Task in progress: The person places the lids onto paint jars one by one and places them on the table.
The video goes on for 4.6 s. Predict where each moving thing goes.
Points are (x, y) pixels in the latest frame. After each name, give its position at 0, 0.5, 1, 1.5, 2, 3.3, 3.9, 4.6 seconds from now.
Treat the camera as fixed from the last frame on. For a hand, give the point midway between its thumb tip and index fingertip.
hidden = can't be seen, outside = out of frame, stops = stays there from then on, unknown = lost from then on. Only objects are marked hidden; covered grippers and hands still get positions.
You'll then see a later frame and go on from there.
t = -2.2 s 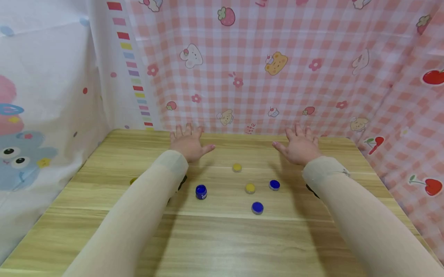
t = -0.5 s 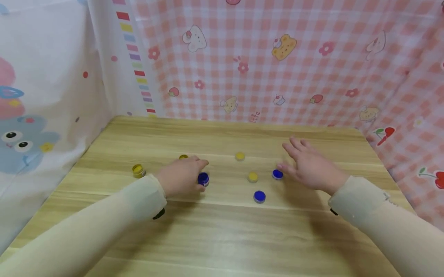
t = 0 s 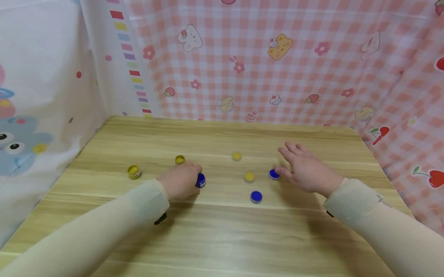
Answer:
blue paint jar: (201, 181) (201, 181) (204, 178) (218, 177) (225, 179) (234, 181) stops
blue jar lid: (274, 175) (274, 175) (274, 175) (274, 174) (275, 175) (239, 176) stops
left hand: (200, 180) (201, 181) (207, 179) (221, 180) (228, 181) (236, 183) stops

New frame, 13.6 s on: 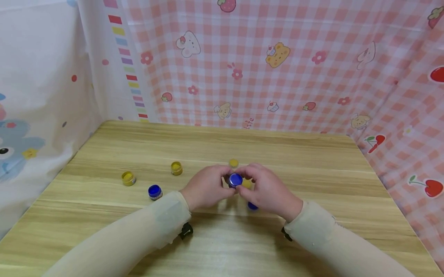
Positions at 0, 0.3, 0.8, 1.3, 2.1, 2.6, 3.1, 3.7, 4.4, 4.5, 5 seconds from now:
blue paint jar: (232, 184) (232, 184) (232, 184) (232, 185) (232, 184) (233, 184) (233, 184) (232, 185) (224, 184) (221, 184) (208, 187)
blue jar lid: (235, 179) (235, 179) (235, 179) (236, 180) (236, 180) (235, 180) (235, 180) (234, 180) (226, 178) (222, 178) (208, 182)
left hand: (235, 185) (235, 185) (234, 185) (235, 185) (235, 184) (235, 184) (235, 184) (234, 185) (226, 184) (223, 183) (210, 185)
right hand: (232, 180) (233, 178) (233, 179) (232, 179) (232, 180) (232, 179) (233, 180) (232, 182) (238, 173) (243, 169) (269, 156)

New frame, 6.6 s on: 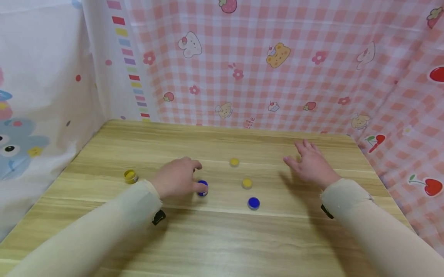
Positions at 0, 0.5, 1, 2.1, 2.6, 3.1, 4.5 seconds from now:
yellow paint jar: (178, 166) (178, 166) (178, 166) (177, 166) (178, 166) (179, 166) (183, 159)
left hand: (204, 176) (184, 154) (180, 156) (181, 164) (180, 168) (180, 168) (186, 161)

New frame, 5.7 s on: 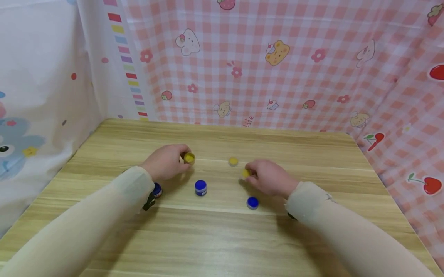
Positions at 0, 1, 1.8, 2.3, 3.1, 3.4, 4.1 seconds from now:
yellow paint jar: (189, 158) (217, 162) (224, 166) stops
yellow jar lid: (247, 173) (236, 160) (227, 162) stops
left hand: (192, 161) (218, 165) (226, 168) stops
right hand: (243, 174) (232, 161) (225, 162) stops

